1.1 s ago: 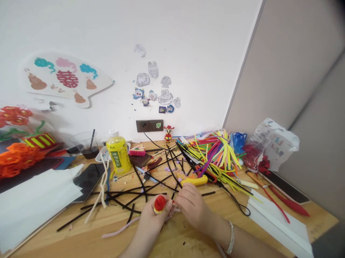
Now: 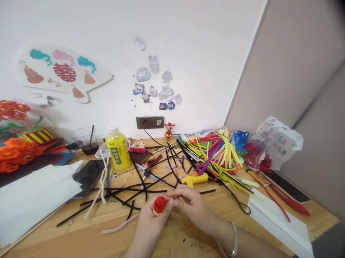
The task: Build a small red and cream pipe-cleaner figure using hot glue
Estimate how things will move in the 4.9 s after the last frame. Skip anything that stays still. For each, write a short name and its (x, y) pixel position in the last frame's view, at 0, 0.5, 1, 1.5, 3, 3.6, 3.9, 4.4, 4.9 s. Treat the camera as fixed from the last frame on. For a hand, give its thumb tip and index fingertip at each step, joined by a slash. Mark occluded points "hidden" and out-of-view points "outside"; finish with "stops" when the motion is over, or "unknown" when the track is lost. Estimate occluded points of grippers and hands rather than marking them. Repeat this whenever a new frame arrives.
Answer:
red and cream pipe-cleaner figure: (159, 206) (162, 204) (157, 199) (157, 199) (158, 201) (158, 193) (162, 202) (153, 193) (148, 187)
small red pipe-cleaner piece: hidden (172, 194) (174, 197) (172, 197) (173, 196) (169, 230) (155, 204) stops
cream lighter: (251, 183) (251, 183) (251, 183) (251, 183) (251, 183) (251, 183) (251, 183) (251, 183) (244, 161)
left hand: (176, 200)/(172, 209) (176, 199)/(176, 201) (176, 196)/(176, 203) (175, 197)/(174, 203) (175, 198)/(174, 202) (170, 193)/(162, 202) (165, 209)/(163, 210) (151, 194)/(153, 198) (149, 187)/(148, 193)
right hand: (172, 202)/(168, 197) (173, 197)/(170, 198) (174, 200)/(171, 202) (175, 199)/(169, 198) (177, 196)/(171, 196) (170, 233)/(169, 232) (176, 211)/(176, 214) (211, 164)/(208, 165) (238, 165)/(239, 167)

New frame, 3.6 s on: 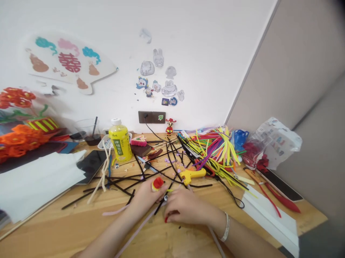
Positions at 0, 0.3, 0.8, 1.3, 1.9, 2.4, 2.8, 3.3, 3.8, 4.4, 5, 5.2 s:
red and cream pipe-cleaner figure: (157, 184) (161, 193) (152, 185) (148, 179) (148, 176) (138, 171) (137, 168) (145, 174) (141, 170) stops
small red pipe-cleaner piece: (166, 219) (153, 195) (153, 195) (153, 195) (153, 195) (153, 195) (153, 195) hidden hidden (148, 209) stops
cream lighter: (246, 180) (246, 180) (246, 180) (242, 159) (206, 163) (157, 196) (153, 194) (156, 197) (239, 168) (147, 204) (154, 203) (154, 203)
left hand: (168, 185)/(161, 193) (163, 199)/(162, 201) (151, 185)/(152, 189) (149, 179)/(148, 185) (151, 178)/(150, 181) (147, 172)/(142, 176) (143, 171)/(143, 170) (145, 185)/(150, 175) (145, 177)/(147, 171) (147, 173)/(148, 170) stops
right hand: (167, 222)/(167, 221) (173, 202)/(173, 204) (209, 161)/(206, 161) (235, 163)/(237, 165) (205, 166)/(205, 168) (157, 205)/(166, 199) (155, 203)/(158, 191) (161, 196)/(159, 199) (225, 168)/(225, 170) (146, 220)/(148, 208) (159, 213)/(164, 207) (160, 212)/(163, 208)

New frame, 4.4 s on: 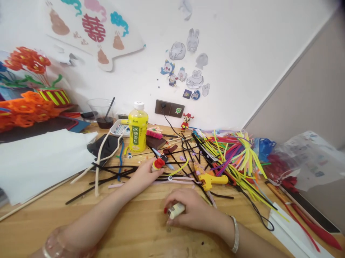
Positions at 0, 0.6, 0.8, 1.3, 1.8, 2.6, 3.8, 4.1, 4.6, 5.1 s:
small red pipe-cleaner piece: (165, 211) (166, 210) (166, 210) (166, 210) (166, 210) (169, 217) (169, 217) (169, 216) stops
cream lighter: (176, 210) (179, 208) (178, 208) (178, 206) (177, 205) (180, 212) (180, 210) (177, 218) (183, 205) (177, 206)
right hand: (165, 226)/(166, 210) (176, 217)/(181, 211) (177, 216)/(180, 211) (175, 214)/(180, 208) (173, 213)/(179, 207) (176, 223)/(173, 216) (176, 221)/(182, 211) (174, 219)/(167, 218) (174, 218)/(184, 210) (176, 215)/(178, 209)

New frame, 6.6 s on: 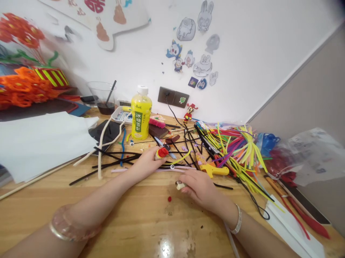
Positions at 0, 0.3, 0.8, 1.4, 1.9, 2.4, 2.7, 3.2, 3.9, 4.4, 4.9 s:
small red pipe-cleaner piece: (169, 199) (169, 199) (169, 199) (169, 199) (170, 199) (170, 199) (170, 198) (173, 195) (172, 198) (179, 196) (178, 192)
cream lighter: (181, 185) (186, 187) (180, 193) (179, 194) (177, 201) (179, 195) (179, 198) (181, 195) (181, 193) (185, 185) (188, 181)
right hand: (182, 189)/(178, 185) (182, 188)/(188, 193) (176, 195)/(182, 197) (175, 196)/(183, 197) (173, 201)/(169, 200) (171, 198)/(170, 194) (174, 195)/(169, 200) (174, 194)/(170, 199) (175, 193)/(171, 197) (177, 189)/(172, 191) (180, 187)/(174, 185)

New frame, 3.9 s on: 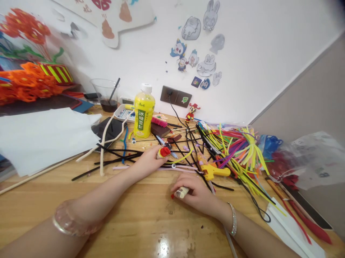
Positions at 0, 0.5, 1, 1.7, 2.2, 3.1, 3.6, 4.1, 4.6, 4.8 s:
small red pipe-cleaner piece: (172, 196) (180, 195) (179, 191) (172, 193) stops
cream lighter: (182, 192) (186, 184) (190, 181) (191, 181) (186, 186) (182, 191) (182, 189) (181, 197) (181, 191) (181, 191)
right hand: (175, 192)/(172, 196) (178, 188)/(172, 190) (181, 186)/(175, 184) (183, 188)/(178, 190) (180, 193)/(189, 191) (182, 195)/(183, 192) (176, 197)/(176, 189) (175, 199)/(175, 197) (178, 199)/(182, 192) (179, 197)/(182, 192)

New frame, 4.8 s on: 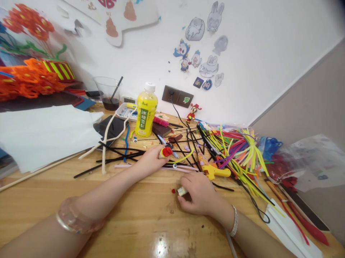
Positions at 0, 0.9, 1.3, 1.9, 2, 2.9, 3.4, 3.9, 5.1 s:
right hand: (180, 197)/(183, 192) (177, 195)/(180, 188) (176, 195)/(173, 194) (180, 200)/(184, 196) (180, 200)/(184, 195) (182, 197)/(184, 194) (181, 197)/(184, 194) (177, 199)/(179, 190) (181, 204)/(185, 198)

